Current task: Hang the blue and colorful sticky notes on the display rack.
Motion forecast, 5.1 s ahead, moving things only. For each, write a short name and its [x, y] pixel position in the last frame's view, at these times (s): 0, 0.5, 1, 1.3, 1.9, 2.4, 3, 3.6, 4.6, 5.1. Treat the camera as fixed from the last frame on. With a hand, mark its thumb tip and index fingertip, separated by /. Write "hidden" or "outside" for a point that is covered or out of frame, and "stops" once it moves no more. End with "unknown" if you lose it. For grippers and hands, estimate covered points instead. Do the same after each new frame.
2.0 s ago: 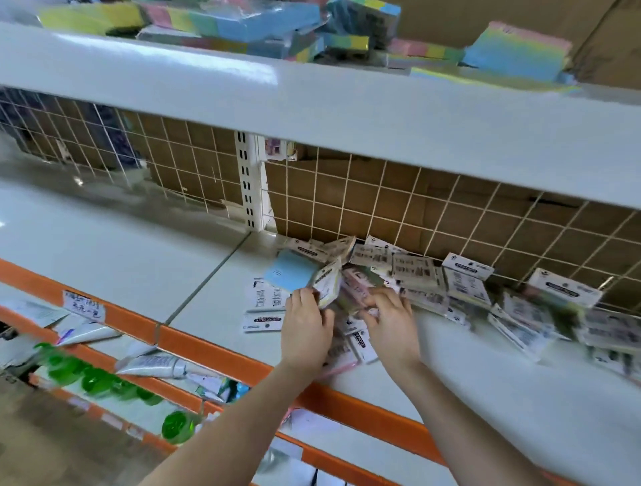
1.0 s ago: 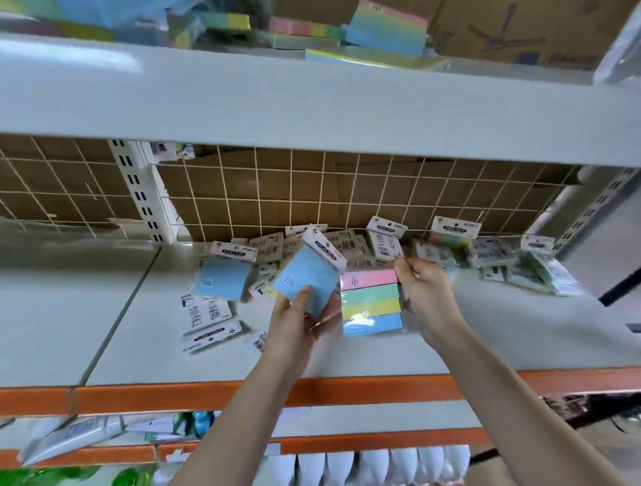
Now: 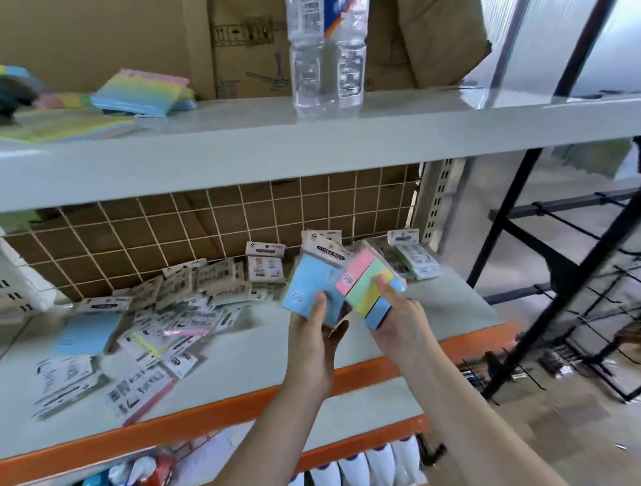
blue sticky note pack: [314, 284] [500, 291] [639, 275] outside outside outside outside outside stops
pink-green-yellow-blue sticky note pack: [369, 287] [545, 312] outside outside outside outside outside outside outside outside
left hand: [324, 293]/[327, 280] [524, 307]/[526, 302] outside outside outside outside outside outside outside outside
right hand: [372, 280]/[363, 283] [552, 288]/[521, 293] outside outside outside outside outside outside outside outside

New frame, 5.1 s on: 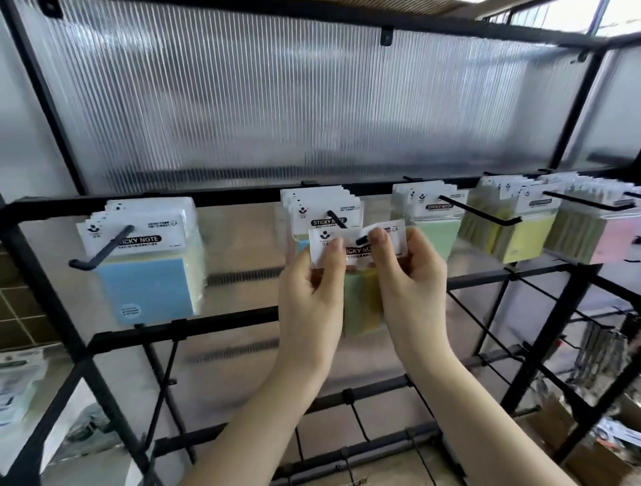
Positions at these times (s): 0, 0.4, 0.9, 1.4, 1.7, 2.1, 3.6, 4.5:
pink-green-yellow-blue sticky note pack: [361, 286] [335, 260] [323, 247] [330, 255] stops
left hand: [341, 241]/[354, 255] [315, 261]/[293, 257] [308, 261]/[294, 264] [295, 302]/[295, 302] [270, 349]/[275, 347] [103, 462]/[122, 450] outside outside
right hand: [376, 229]/[386, 267] [350, 251]/[366, 240] [335, 252]/[346, 245] [331, 296]/[328, 302] [296, 337]/[295, 344] [115, 439]/[119, 437] outside outside

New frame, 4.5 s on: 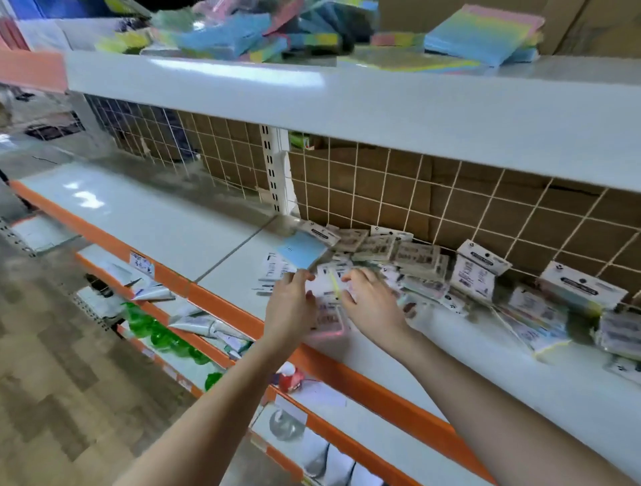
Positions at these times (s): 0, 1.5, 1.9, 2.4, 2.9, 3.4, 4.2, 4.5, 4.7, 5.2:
blue sticky note pack: [303, 248] [315, 258] [370, 282] [517, 344] outside hidden hidden hidden hidden hidden
yellow-green-blue-pink sticky note pack: [332, 283] [378, 277] [403, 306] [529, 411] outside hidden hidden hidden hidden hidden
left hand: [307, 291]/[310, 271] [296, 262]/[301, 273] [361, 293]/[365, 285] [509, 365]/[493, 337] outside unknown
right hand: [345, 289]/[344, 276] [405, 264]/[394, 284] [423, 299]/[417, 296] [529, 349]/[529, 355] outside unknown

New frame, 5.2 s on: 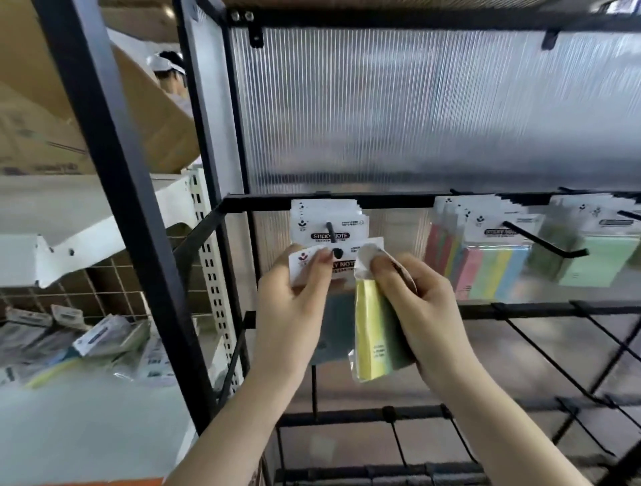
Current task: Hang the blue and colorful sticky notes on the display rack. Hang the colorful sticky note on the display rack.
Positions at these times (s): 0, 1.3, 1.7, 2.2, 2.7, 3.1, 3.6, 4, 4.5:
blue sticky note pack: [335, 311] [333, 280] stops
yellow-green-blue-pink sticky note pack: [381, 321] [609, 353] outside outside [617, 311] [527, 268] [497, 259] stops
left hand: [330, 252]/[338, 256] [561, 261]/[541, 272] [592, 235]/[607, 240] [581, 236]/[598, 233] [548, 243]/[552, 243] [481, 250]/[456, 248] [457, 261]/[430, 271] [418, 354]/[410, 357] outside
right hand: [369, 258]/[372, 291] [530, 278]/[550, 290] [592, 240]/[585, 254] [591, 237]/[600, 265] [558, 247]/[574, 270] [505, 258]/[521, 244] [475, 281]/[475, 286] [441, 330]/[433, 328] [185, 481]/outside

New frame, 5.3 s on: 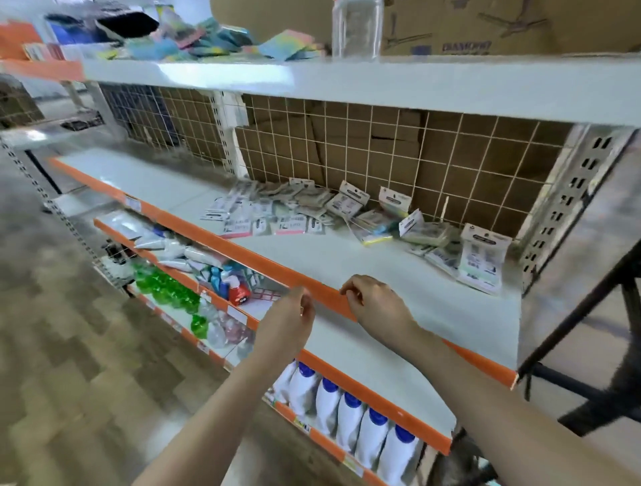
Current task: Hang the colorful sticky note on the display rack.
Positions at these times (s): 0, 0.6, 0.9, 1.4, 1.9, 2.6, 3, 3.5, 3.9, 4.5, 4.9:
pink-yellow-green-blue sticky note pack: [293, 224] [293, 224] [293, 224] [296, 223] [290, 216] [288, 209] [284, 211] [311, 211] [363, 245] outside hidden
green-pink-blue-yellow sticky note pack: [371, 234] [371, 234] [371, 234] [371, 234] [371, 234] [358, 233] [354, 251] [356, 287] [403, 333] outside outside
left hand: [306, 300]/[310, 299] [276, 247]/[283, 238] [281, 233]/[285, 223] [289, 231]/[289, 222] [282, 226]/[287, 220] [291, 225]/[295, 212] [293, 225]/[293, 215] [327, 235]/[335, 225] [394, 273]/[394, 265] outside outside
right hand: [351, 290]/[342, 292] [312, 249]/[310, 248] [302, 236]/[306, 227] [306, 235]/[307, 234] [297, 218]/[315, 212] [351, 227]/[348, 227] [366, 216]/[356, 214] [371, 229]/[366, 237] [441, 268]/[424, 278] outside outside

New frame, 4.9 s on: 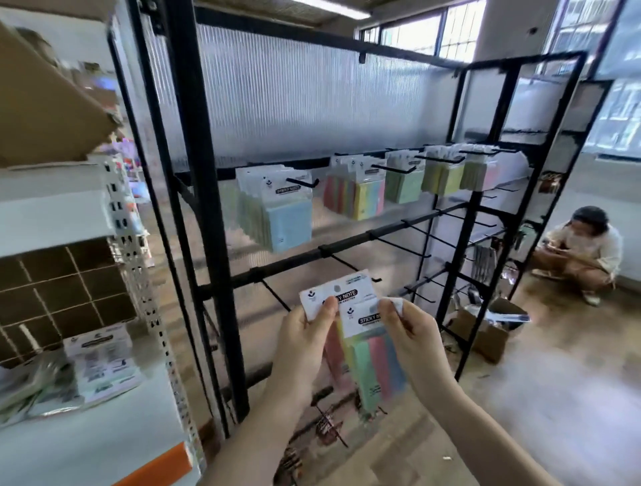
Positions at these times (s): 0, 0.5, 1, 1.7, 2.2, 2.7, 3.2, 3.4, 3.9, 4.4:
pink-yellow-green-blue sticky note pack: [339, 326] [427, 205] [506, 144] [478, 151] [486, 134] [486, 134] [486, 134] [486, 134] hidden hidden
green-pink-blue-yellow sticky note pack: [376, 359] [426, 264] [423, 220] [394, 217] [379, 217] [415, 200] [399, 206] [385, 204] [357, 197] [353, 200]
left hand: [338, 300]/[344, 309] [401, 201]/[404, 216] [422, 161]/[430, 172] [378, 179]/[368, 176] [364, 181]/[360, 190] [439, 165]/[431, 170] [404, 169]/[405, 180] [388, 174]/[382, 179] [360, 180]/[348, 184] [355, 238]/[349, 244]
right hand: [379, 301]/[366, 312] [423, 205]/[419, 223] [430, 166]/[428, 184] [395, 174]/[403, 175] [380, 174]/[390, 186] [425, 158]/[433, 173] [408, 168]/[413, 174] [397, 178]/[405, 165] [374, 186]/[376, 182] [371, 233]/[367, 237]

